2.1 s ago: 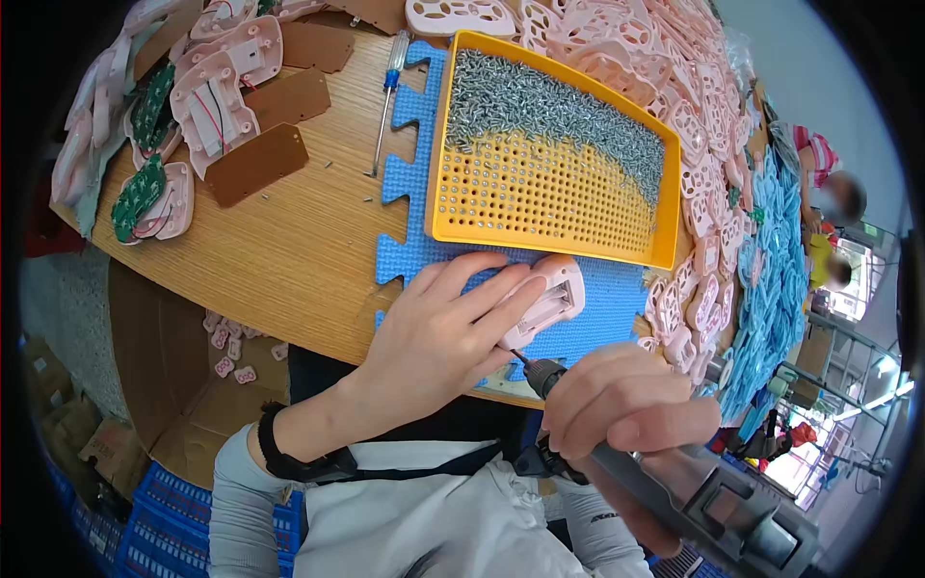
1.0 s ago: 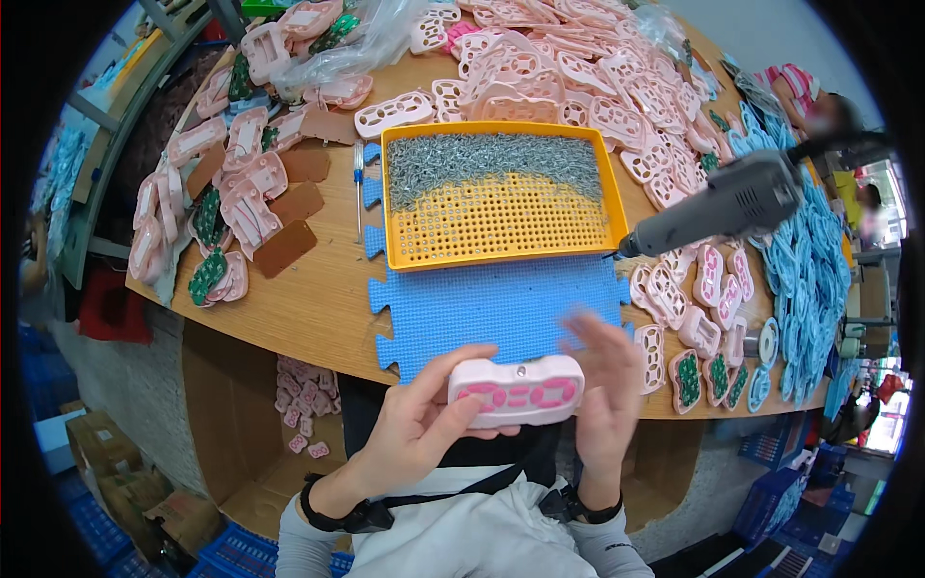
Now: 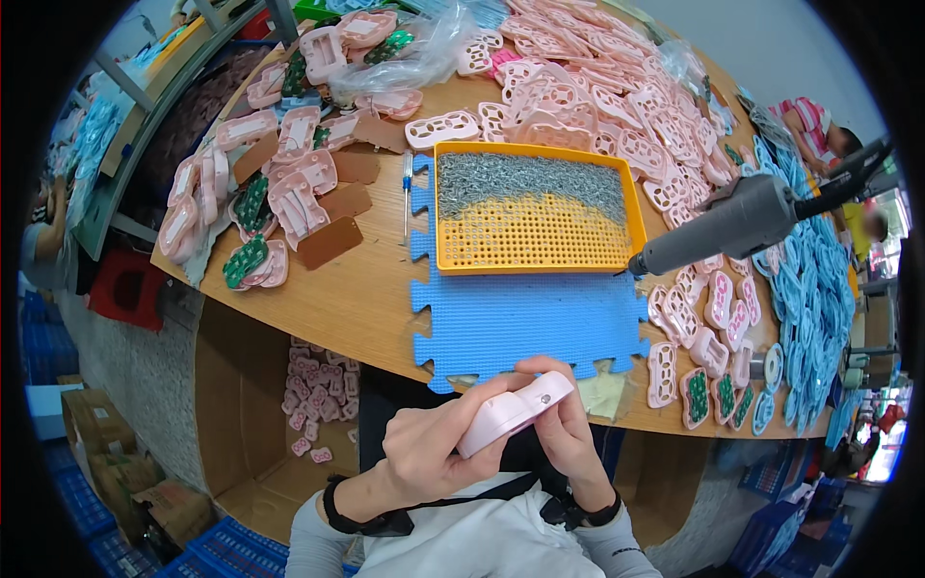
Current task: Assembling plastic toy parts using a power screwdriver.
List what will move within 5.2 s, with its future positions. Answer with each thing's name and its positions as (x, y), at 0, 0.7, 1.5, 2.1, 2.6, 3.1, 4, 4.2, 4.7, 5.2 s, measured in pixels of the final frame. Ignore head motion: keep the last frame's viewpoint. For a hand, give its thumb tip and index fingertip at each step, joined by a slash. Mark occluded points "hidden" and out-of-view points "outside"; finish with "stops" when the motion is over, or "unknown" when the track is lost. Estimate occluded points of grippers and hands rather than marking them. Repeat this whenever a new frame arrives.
pink toy game controller: (515, 412) (492, 407) (493, 427) (487, 441) (496, 422) (486, 420) (497, 398) (496, 394) (492, 398) (485, 389)
left hand: (502, 427)/(495, 372) (456, 396)/(472, 365) (469, 440)/(490, 385) (465, 456)/(484, 419) (459, 425)/(474, 376) (482, 430)/(479, 378) (477, 409)/(472, 337) (485, 418)/(473, 334) (464, 401)/(468, 343) (447, 405)/(461, 353)
right hand: (544, 409)/(522, 359) (516, 413)/(505, 373) (493, 440)/(492, 379) (493, 442)/(479, 397) (501, 446)/(487, 373) (483, 431)/(486, 374) (515, 373)/(488, 348) (517, 368)/(480, 351) (509, 373)/(477, 353) (513, 429)/(486, 362)

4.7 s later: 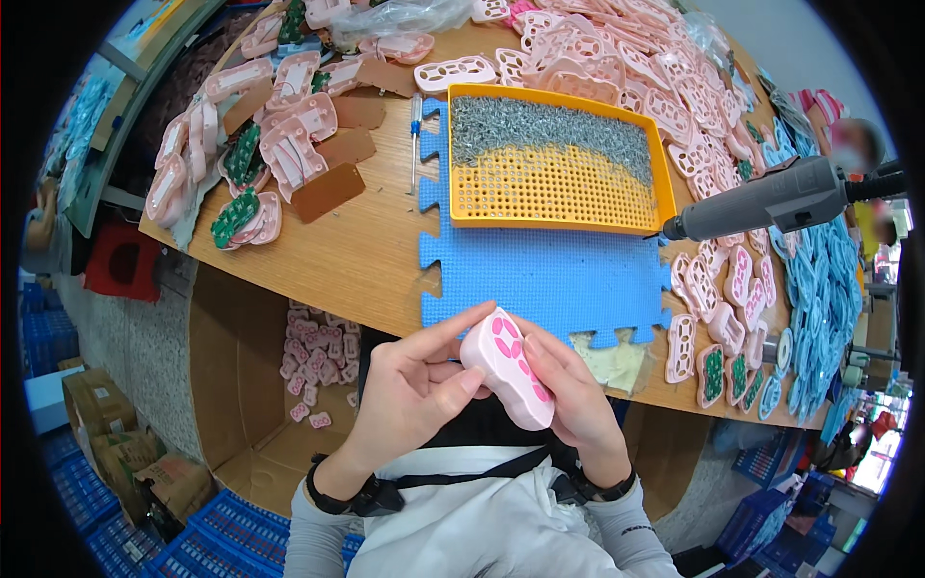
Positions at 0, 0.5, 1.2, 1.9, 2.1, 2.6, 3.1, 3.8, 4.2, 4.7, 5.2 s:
pink toy game controller: (509, 367) (502, 358) (501, 376) (503, 361) (466, 355) (489, 331) (494, 313) (518, 304) (521, 300) (519, 310) (513, 310)
left hand: (479, 371)/(483, 305) (459, 375)/(476, 316) (458, 413)/(463, 343) (448, 367)/(446, 304) (410, 341)/(419, 317) (453, 340)/(446, 295) (454, 307)/(453, 276) (465, 307)/(465, 270) stops
right hand: (528, 340)/(490, 316) (534, 404)/(501, 327) (547, 371)/(513, 323) (546, 373)/(532, 319) (517, 367)/(502, 316) (528, 338)/(524, 280) (523, 327)/(525, 266) (528, 312)/(525, 268) (524, 306)/(525, 266) (520, 317)/(519, 272) (522, 315)/(519, 271)

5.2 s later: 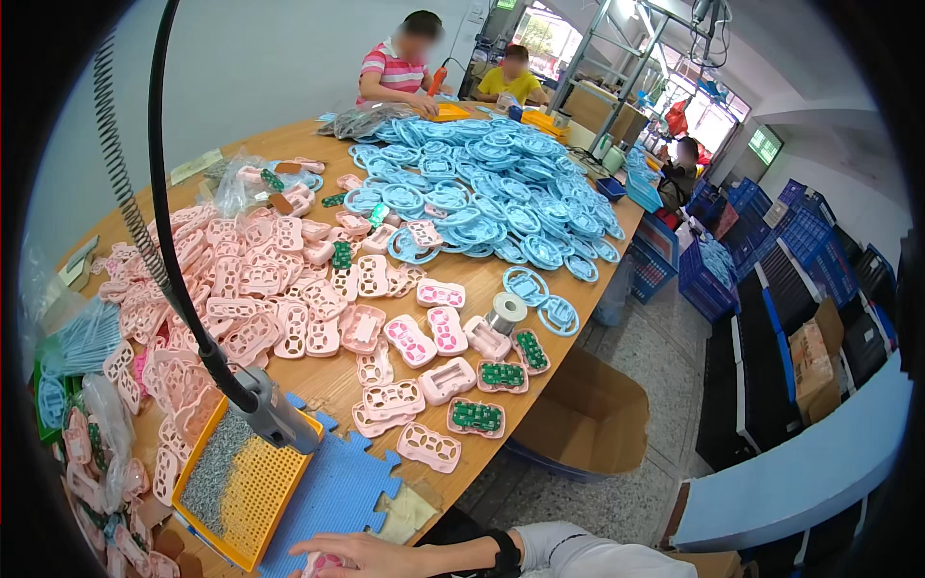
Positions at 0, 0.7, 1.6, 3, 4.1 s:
pink toy game controller: (327, 565) (323, 566) (335, 557) (335, 530) (332, 530)
gray power screwdriver: (275, 412) (275, 412) (275, 412) (326, 513) (362, 476)
left hand: outside/(294, 570) outside/(286, 575) outside/(316, 558) (356, 536)/(334, 511) (355, 539)/(329, 514)
right hand: (321, 576)/(297, 555) (323, 556)/(291, 544) (349, 529)/(324, 513) (345, 532)/(311, 513) (413, 490)/(319, 454)

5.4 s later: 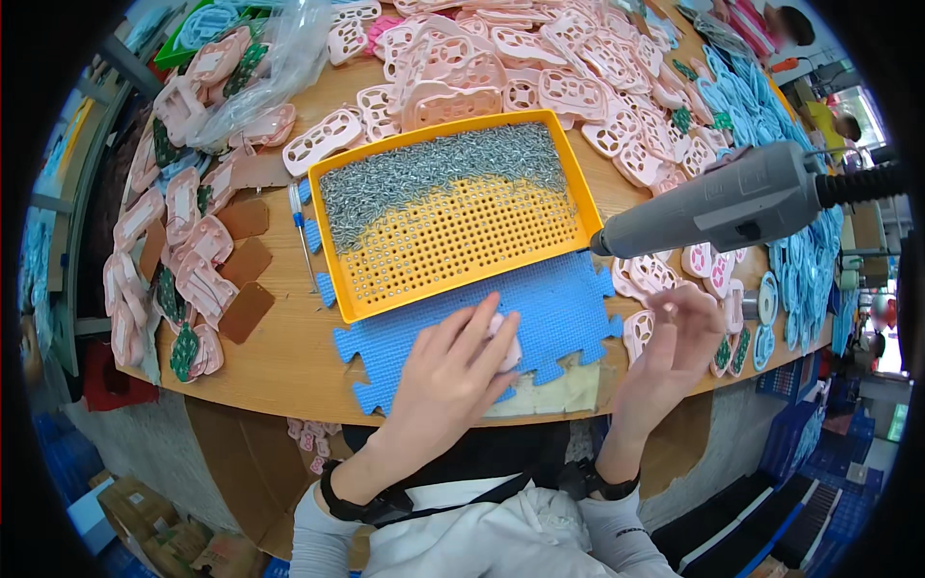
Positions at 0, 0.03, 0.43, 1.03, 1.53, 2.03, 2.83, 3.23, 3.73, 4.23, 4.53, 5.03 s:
pink toy game controller: (494, 344) (493, 344) (474, 354) (487, 403) (468, 419) (457, 396) (471, 408) (472, 407) (494, 411) (468, 405) (467, 404) (451, 384)
left hand: (502, 382)/(506, 318) (498, 387)/(503, 320) (450, 403)/(447, 343) (483, 431)/(448, 371) (464, 436)/(451, 393) (467, 415)/(463, 375) (492, 414)/(497, 372) (502, 417)/(496, 377) (529, 433)/(515, 380) (510, 426)/(489, 365) (508, 423)/(490, 364) (508, 405)/(486, 348)
right hand: (643, 321)/(671, 278) (650, 316)/(681, 269) (697, 239)/(662, 192) (497, 407)/(489, 359) (477, 436)/(469, 396) (461, 425)/(445, 361) (490, 399)/(481, 297) (492, 398)/(479, 291) (513, 391)/(489, 292) (489, 396)/(469, 290) (481, 420)/(478, 295) (498, 424)/(496, 304)

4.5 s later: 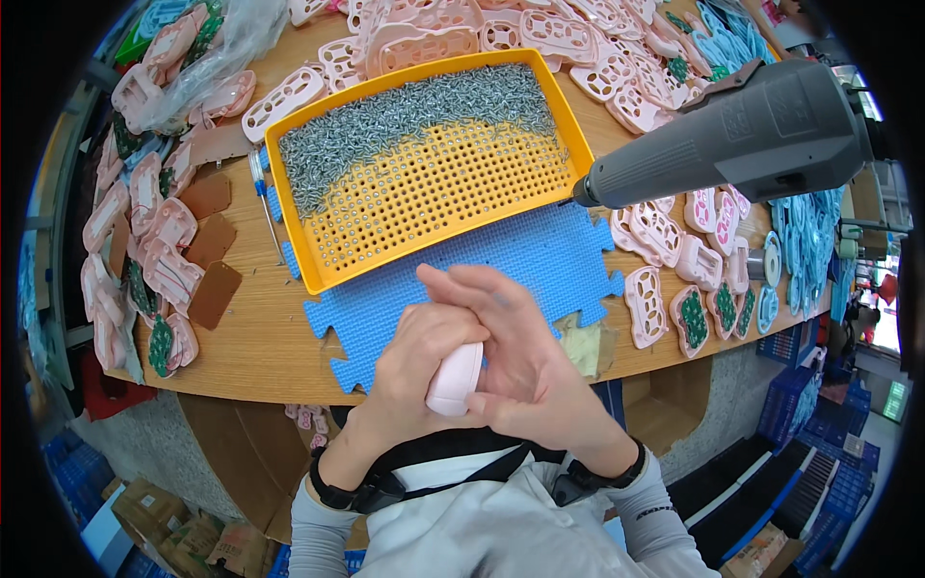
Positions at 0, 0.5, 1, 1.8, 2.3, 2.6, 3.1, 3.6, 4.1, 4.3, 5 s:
pink toy game controller: (455, 379) (437, 356) (461, 416) (453, 419) (443, 335) (452, 327) (455, 328) stops
gray power screwdriver: (730, 140) (730, 140) (730, 140) (730, 140) (753, 181) (720, 301) (668, 289) (668, 320) (723, 302) (727, 316) (693, 294)
left hand: (504, 397)/(481, 331) (503, 377)/(475, 313) (491, 438)/(508, 392) (488, 410)/(487, 368) (471, 370)/(450, 293) (476, 359)/(461, 294) (478, 359)/(461, 294) (478, 356)/(463, 297) (475, 360)/(463, 294) (477, 354)/(465, 291) (481, 354)/(468, 287)
right hand: (472, 399)/(462, 253) (492, 402)/(483, 262) (475, 429)/(442, 386) (594, 324)/(584, 268) (827, 294)/(705, 102) (826, 367)/(635, 204) (794, 414)/(576, 252) (788, 444)/(590, 265) (810, 384)/(652, 215) (773, 464)/(660, 321) (711, 421)/(590, 332)

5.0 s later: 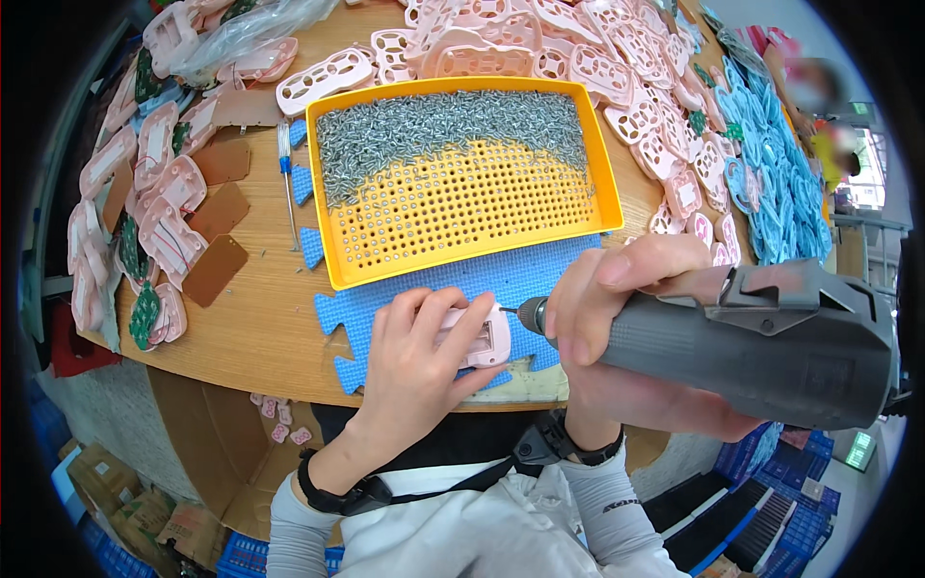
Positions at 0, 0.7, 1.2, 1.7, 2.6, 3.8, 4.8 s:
pink toy game controller: (470, 335) (474, 334) (474, 333) (476, 334) (481, 334) (492, 459) hidden
gray power screwdriver: (723, 341) (714, 367) (691, 455) (645, 471) (659, 450) (740, 190) (740, 190)
right hand: (720, 441)/(635, 362) (676, 408)/(629, 387) (618, 433)/(604, 445) (591, 454)/(561, 402) (660, 483)/(576, 413) (495, 474)/(497, 401) (697, 237)/(702, 221)

